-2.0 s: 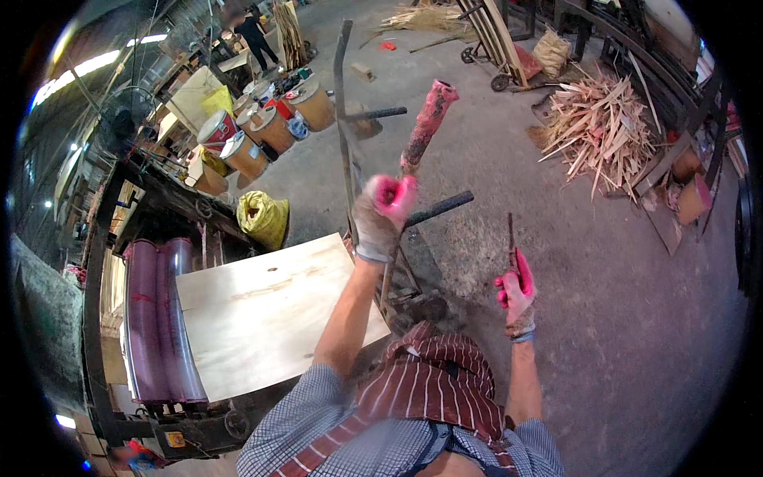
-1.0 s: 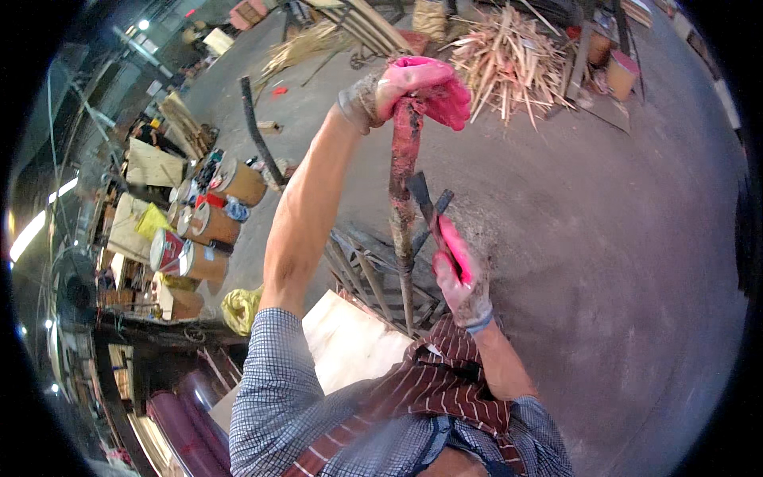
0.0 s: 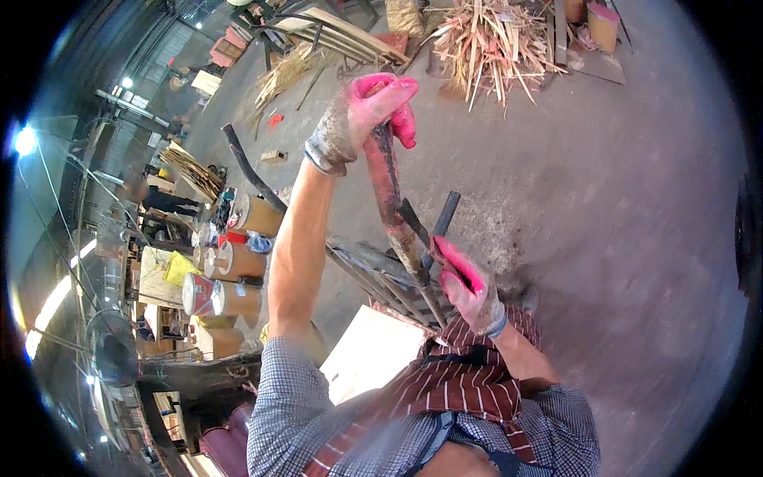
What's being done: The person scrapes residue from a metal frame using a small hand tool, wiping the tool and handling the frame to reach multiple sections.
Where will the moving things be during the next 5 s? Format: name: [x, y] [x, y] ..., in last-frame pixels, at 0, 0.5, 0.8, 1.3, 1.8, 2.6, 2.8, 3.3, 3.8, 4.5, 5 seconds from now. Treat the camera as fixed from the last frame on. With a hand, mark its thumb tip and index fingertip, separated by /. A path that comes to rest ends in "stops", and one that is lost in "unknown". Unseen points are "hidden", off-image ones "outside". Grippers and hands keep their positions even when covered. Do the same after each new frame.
metal hand scraper: [424, 235] [416, 224] [414, 205] [419, 243] [403, 205] [415, 238] [385, 187] [394, 191] [426, 255] [429, 246] [434, 247]
left hand: [410, 85]/[398, 115] [401, 91]/[397, 122] [397, 91]/[395, 123] [388, 104]/[387, 123] [367, 112]/[362, 130] [364, 108]/[359, 134] [362, 111]/[360, 130] [378, 105]/[375, 131] [362, 85]/[394, 112] [390, 86]/[395, 95] [391, 90]/[404, 95]
right hand: [444, 268]/[442, 237] [433, 241]/[431, 207] [438, 237]/[433, 197] [438, 262]/[423, 239] [426, 225]/[407, 203] [433, 246]/[410, 234] [414, 211]/[390, 200] [418, 205]/[389, 193] [456, 272]/[427, 268] [455, 267]/[422, 248] [462, 277]/[431, 263]

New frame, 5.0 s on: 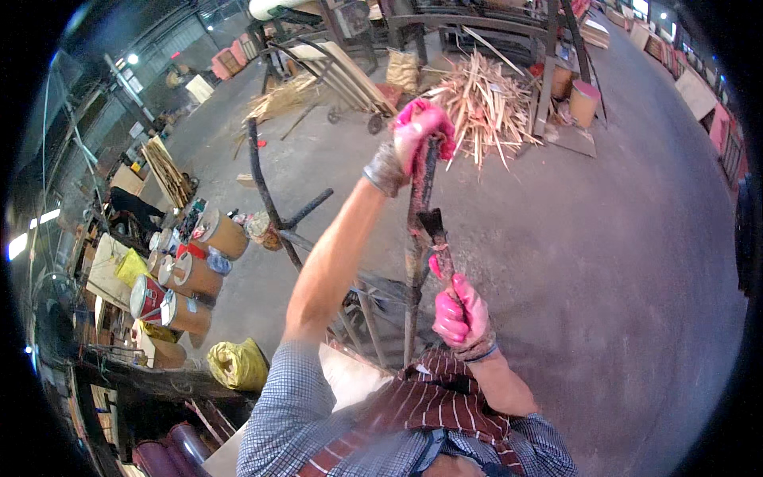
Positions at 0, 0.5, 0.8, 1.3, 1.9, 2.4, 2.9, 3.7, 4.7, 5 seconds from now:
metal hand scraper: [440, 247] [434, 211] [437, 171] [426, 216] [431, 182] [440, 199] [445, 254] [437, 221] [475, 178] [471, 168]
clump of pink glue residue: hidden [424, 135] [424, 135] [424, 135] [424, 135] [424, 135] [424, 135] [424, 135] [424, 135] [397, 150]
left hand: [439, 112]/[444, 120] [405, 103]/[434, 118] [420, 106]/[431, 112] [410, 107]/[436, 120] [414, 112]/[434, 118] [422, 112]/[432, 113] [419, 113]/[436, 115] [425, 117]/[437, 119] [439, 141]/[425, 105] [417, 129]/[409, 146]
right hand: [462, 273]/[435, 262] [448, 231]/[428, 229] [456, 200]/[430, 190] [434, 247]/[420, 235] [446, 214]/[429, 203] [447, 257]/[455, 228] [457, 296]/[461, 270] [452, 268]/[441, 251] [486, 199]/[480, 181] [492, 189]/[477, 179]

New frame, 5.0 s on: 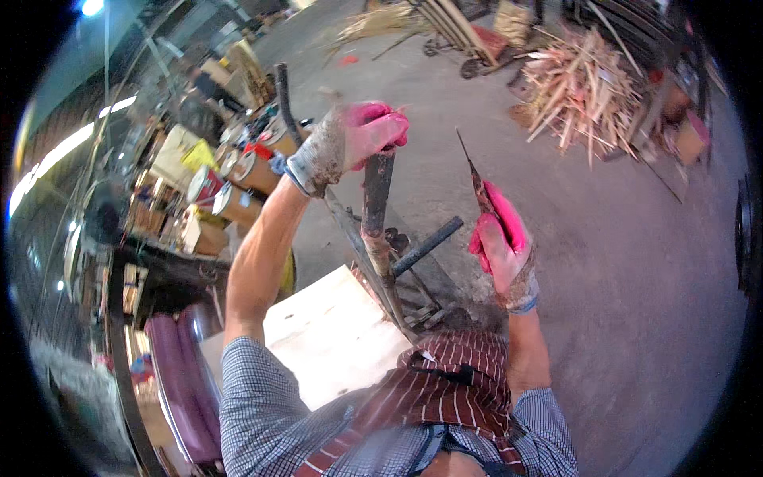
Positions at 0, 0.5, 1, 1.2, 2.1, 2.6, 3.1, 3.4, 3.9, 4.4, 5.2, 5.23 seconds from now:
metal hand scraper: [476, 180] [434, 167] [407, 243] [387, 266] [372, 242] [374, 227] [396, 173] [379, 156] [351, 164] [346, 184] [359, 164] [356, 165]
clump of pink glue residue: [364, 146] [334, 156] [290, 165] [286, 165] [291, 189] [294, 202] [293, 219] [303, 194] [288, 267] [306, 254] [306, 234] [305, 234]
left hand: [401, 121]/[396, 136] [301, 125]/[328, 139] [314, 148]/[305, 138] [319, 153]/[304, 136] [300, 182]/[315, 187] [315, 174]/[316, 179] [303, 180]/[306, 192] [328, 168]/[329, 183] [251, 270]/[263, 254] [282, 274]/[287, 239] [280, 255]/[284, 223] [280, 254]/[285, 222]
right hand: [485, 218]/[483, 194] [482, 200]/[463, 171] [437, 265]/[418, 239] [412, 274]/[391, 261] [394, 233]/[389, 255] [396, 211]/[401, 252] [423, 158]/[395, 161] [406, 133]/[375, 142] [388, 129]/[374, 130] [373, 122]/[358, 126] [369, 113]/[354, 138] [366, 112]/[350, 139]

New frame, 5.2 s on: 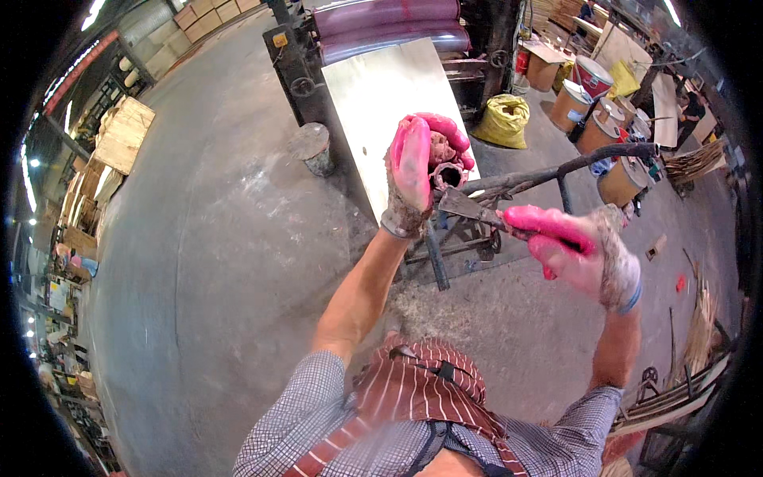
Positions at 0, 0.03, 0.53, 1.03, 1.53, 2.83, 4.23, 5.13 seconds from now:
metal hand scraper: [484, 215] [482, 211] [469, 198] [504, 175] [481, 181] [486, 144] [371, 199] [379, 165]
clump of pink glue residue: [440, 148] [440, 147] [438, 143] [441, 140] [437, 146] [451, 112] [352, 130] [335, 119]
left hand: [410, 119]/[450, 129] [410, 119]/[450, 130] [409, 110]/[456, 131] [422, 113]/[452, 126] [414, 111]/[453, 133] [464, 120]/[457, 90] [310, 109]/[329, 101] [311, 79]/[312, 95]
right hand: [537, 247]/[519, 220] [538, 243]/[518, 216] [511, 242]/[500, 216] [555, 237]/[549, 216] [532, 211]/[537, 184] [506, 199]/[511, 165] [396, 220]/[383, 180] [415, 169]/[398, 162]

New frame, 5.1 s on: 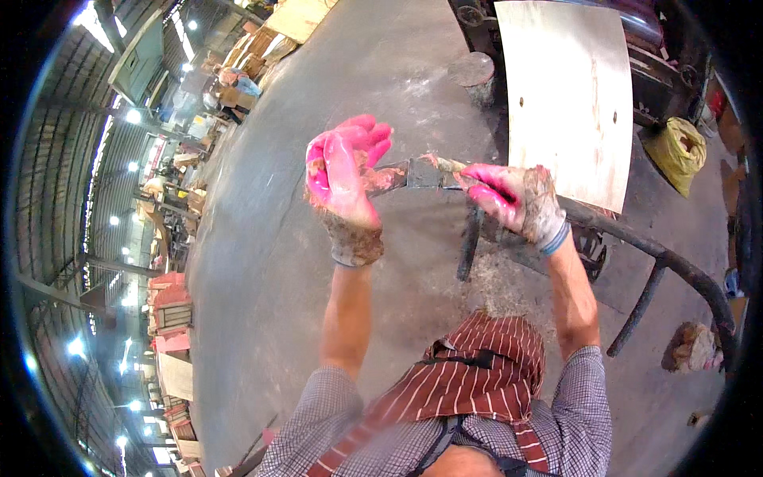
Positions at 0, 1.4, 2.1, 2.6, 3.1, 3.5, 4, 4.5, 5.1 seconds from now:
metal hand scraper: [444, 178] [396, 194] [393, 174] [410, 173] [462, 172] [459, 161] [457, 166] [409, 184] [444, 198]
clump of pink glue residue: [358, 165] hidden [342, 160] [339, 161] [314, 170] [315, 167] [322, 161] [356, 153] [348, 148]
left hand: [334, 136]/[354, 132] [342, 143]/[360, 137] [329, 134]/[350, 132] [316, 142]/[341, 134] [330, 145]/[344, 138] [330, 140]/[340, 134] [345, 141]/[351, 130] [319, 134]/[353, 123] [322, 128]/[323, 110]
right hand: [473, 197]/[468, 180] [433, 217]/[430, 195] [431, 175]/[424, 154] [444, 184]/[436, 159] [484, 193]/[482, 184] [474, 165]/[472, 156] [476, 170]/[477, 160] [444, 189]/[435, 166] [475, 219]/[469, 211]

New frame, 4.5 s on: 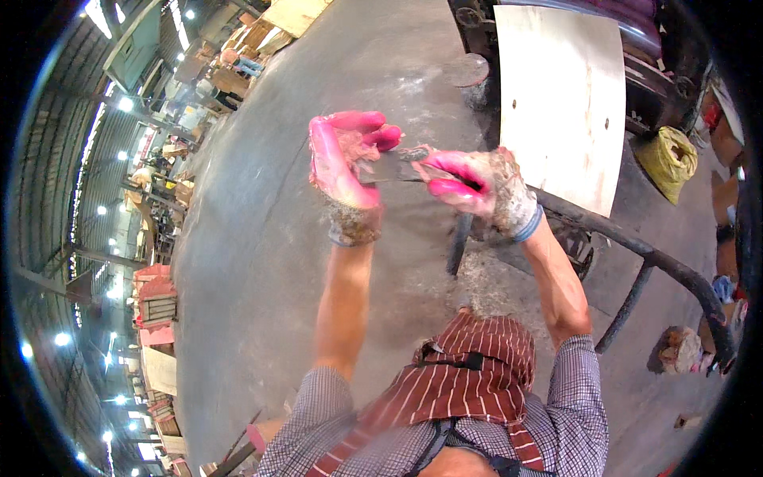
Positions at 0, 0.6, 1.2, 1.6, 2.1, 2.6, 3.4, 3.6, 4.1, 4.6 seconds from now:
metal hand scraper: [405, 180] [440, 196] [453, 253] [404, 242] [400, 219] [384, 246] [415, 218] [408, 219] [397, 221] [430, 159]
clump of pink glue residue: [354, 145] [345, 140] [389, 140] [432, 141] [441, 141] [461, 139] [498, 136] [499, 152] [478, 227] [469, 116]
left hand: [317, 124]/[352, 115] [320, 118]/[321, 101] [411, 87]/[439, 78] [440, 96]/[473, 143] [451, 85]/[483, 153] [473, 41]/[496, 57] [495, 151]/[501, 187] [478, 182]/[486, 207] [429, 259]/[459, 258] [446, 145]/[481, 112]
right hand: [441, 187]/[432, 163] [473, 218]/[465, 210] [436, 306]/[468, 266] [392, 299]/[413, 279] [390, 264]/[410, 248] [350, 268]/[374, 281] [380, 239]/[378, 245] [377, 231]/[370, 238] [378, 211]/[374, 235] [422, 155]/[421, 165]

